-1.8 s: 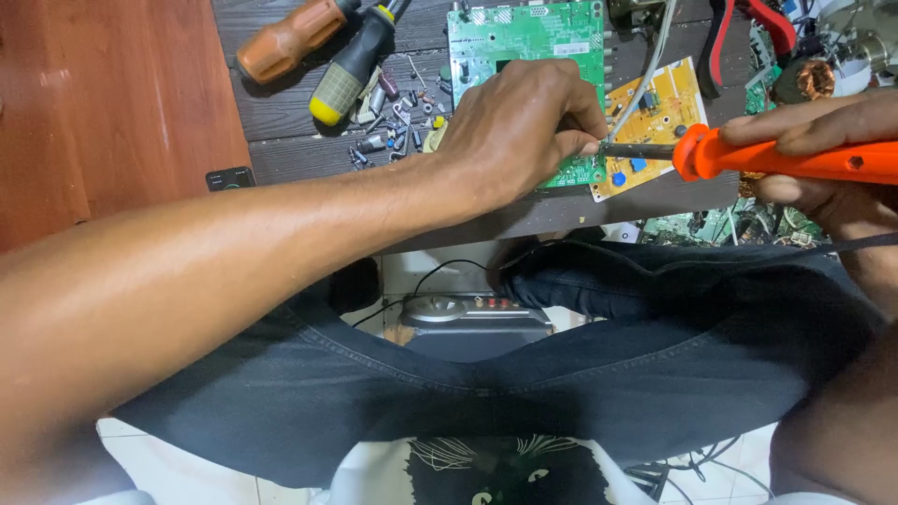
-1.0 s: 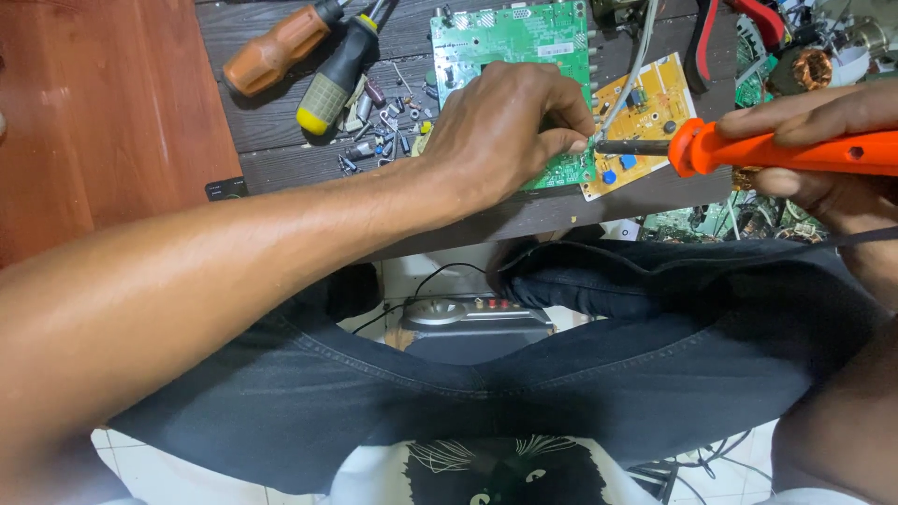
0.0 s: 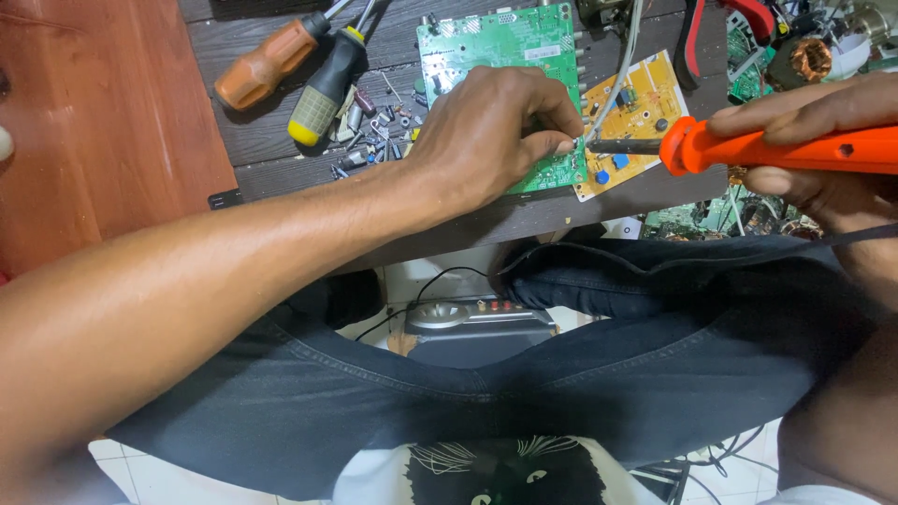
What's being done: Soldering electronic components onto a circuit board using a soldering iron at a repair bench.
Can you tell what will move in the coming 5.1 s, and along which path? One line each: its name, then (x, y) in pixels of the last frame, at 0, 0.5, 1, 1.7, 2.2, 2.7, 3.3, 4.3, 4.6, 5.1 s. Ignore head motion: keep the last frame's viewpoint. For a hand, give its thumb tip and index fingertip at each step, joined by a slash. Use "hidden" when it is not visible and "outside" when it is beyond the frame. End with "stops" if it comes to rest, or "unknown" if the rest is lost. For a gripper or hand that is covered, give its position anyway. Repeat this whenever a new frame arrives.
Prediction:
orange soldering iron: (744, 149) (741, 147) (735, 151) (728, 156) (736, 150) (731, 153) (729, 151) (769, 124) stops
right hand: (762, 148)/(726, 124) (763, 159)/(739, 126) (727, 175)/(737, 134) (728, 176)/(731, 143) (773, 127)/(715, 120) (732, 174)/(739, 135) (725, 175)/(729, 137) (775, 138)/(789, 90) (773, 140)/(795, 92) (762, 144)/(776, 93)

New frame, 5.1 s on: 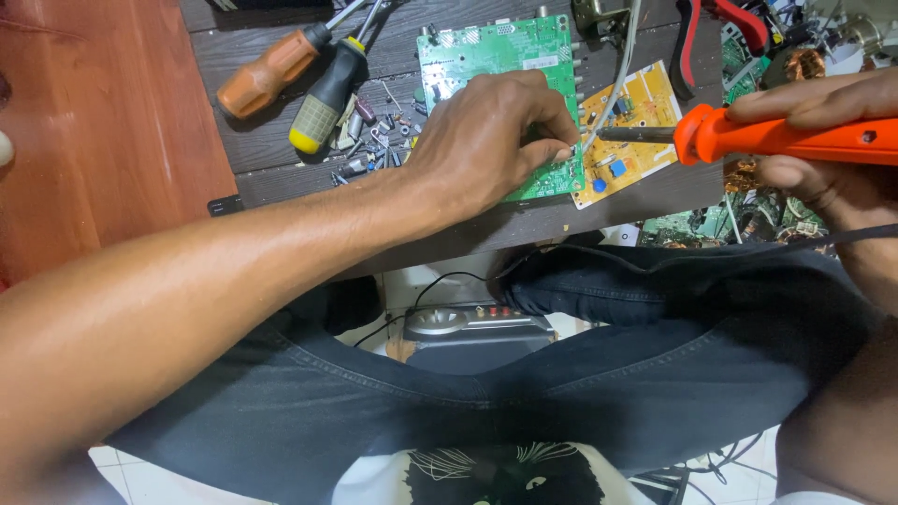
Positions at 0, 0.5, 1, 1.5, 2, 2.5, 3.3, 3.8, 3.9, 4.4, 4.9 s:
orange soldering iron: (759, 137) (762, 139) (762, 139) (779, 133) (786, 126) (791, 124) (785, 128) (782, 128) stops
right hand: (756, 154)/(769, 104) (745, 165)/(749, 111) (746, 156)/(755, 111) (772, 145)/(813, 108) (782, 135)/(812, 106) (785, 134)/(802, 101) (780, 135)/(804, 101) (775, 140)/(808, 108) (775, 141)/(808, 108) (774, 141)/(801, 107) (769, 145)/(800, 115)

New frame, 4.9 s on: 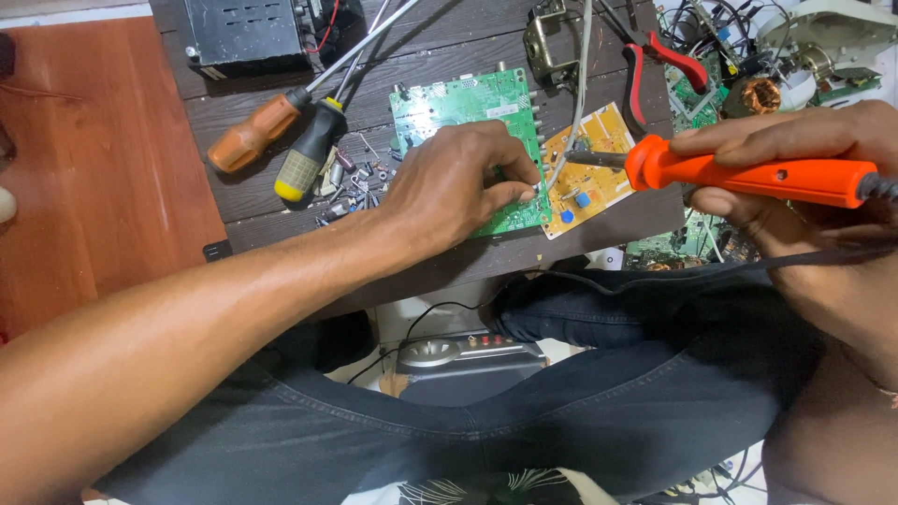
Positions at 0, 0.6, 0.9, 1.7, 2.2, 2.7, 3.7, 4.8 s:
right hand: (700, 180)/(720, 155) (695, 183)/(725, 148) (697, 180)/(695, 154) (693, 187)/(689, 151) (701, 183)/(697, 153) (695, 184)/(710, 153) (706, 199)/(725, 161) (700, 182)/(720, 165)

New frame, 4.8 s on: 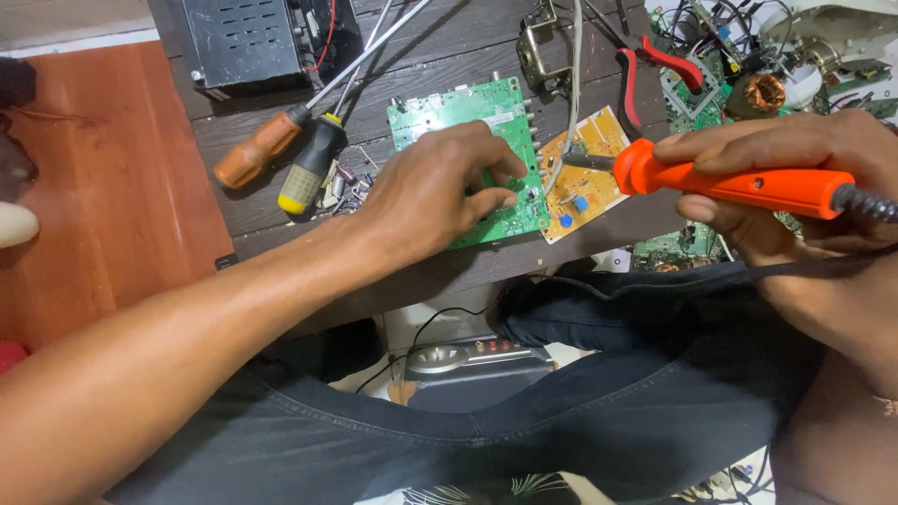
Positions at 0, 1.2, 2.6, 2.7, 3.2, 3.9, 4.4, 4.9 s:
orange soldering iron: (689, 175) (692, 180) (674, 198) (672, 199) (655, 207) (641, 211) (653, 208) (648, 211)
right hand: (688, 185)/(706, 169) (698, 199)/(704, 173) (685, 229)/(688, 196) (673, 224)/(678, 193) (663, 233)/(662, 200) (646, 242)/(654, 209) (657, 225)/(665, 202) (647, 232)/(658, 209)

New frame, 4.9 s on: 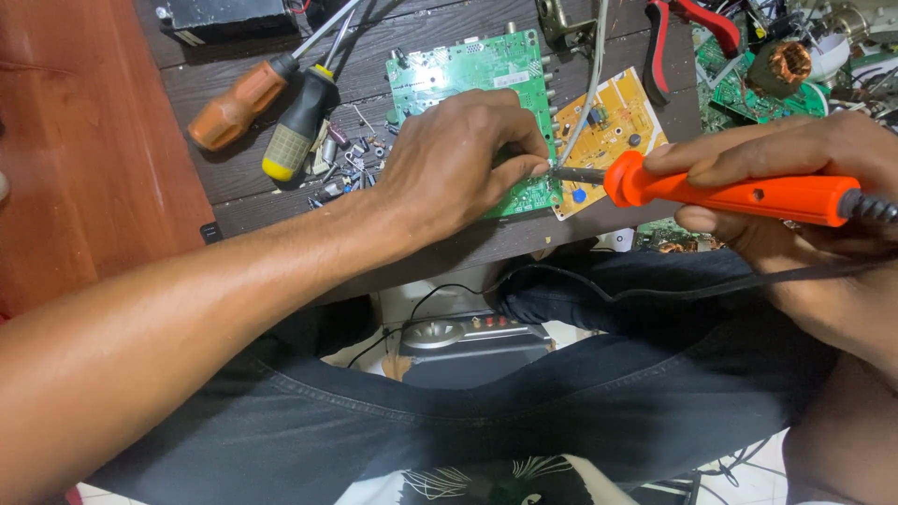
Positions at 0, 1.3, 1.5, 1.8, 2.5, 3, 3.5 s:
orange soldering iron: (683, 187) (680, 187) (684, 185) (691, 182) (689, 181) (688, 185) (726, 168)
right hand: (680, 210)/(696, 184) (678, 205)/(692, 177) (688, 205)/(693, 176) (690, 204)/(703, 179) (683, 200)/(684, 170) (694, 216)/(694, 181) (732, 189)/(742, 154)

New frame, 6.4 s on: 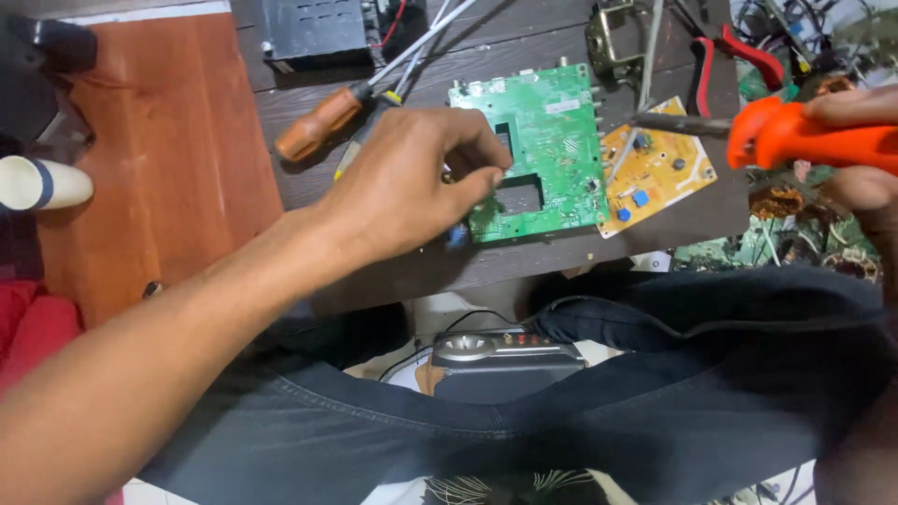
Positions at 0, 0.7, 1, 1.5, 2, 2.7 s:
orange soldering iron: hidden (772, 203) (763, 208) (748, 212) (741, 215) (735, 228)
left hand: (498, 173)/(503, 173) (584, 201)/(588, 199) (589, 205)/(592, 198) (584, 201)/(590, 192) stops

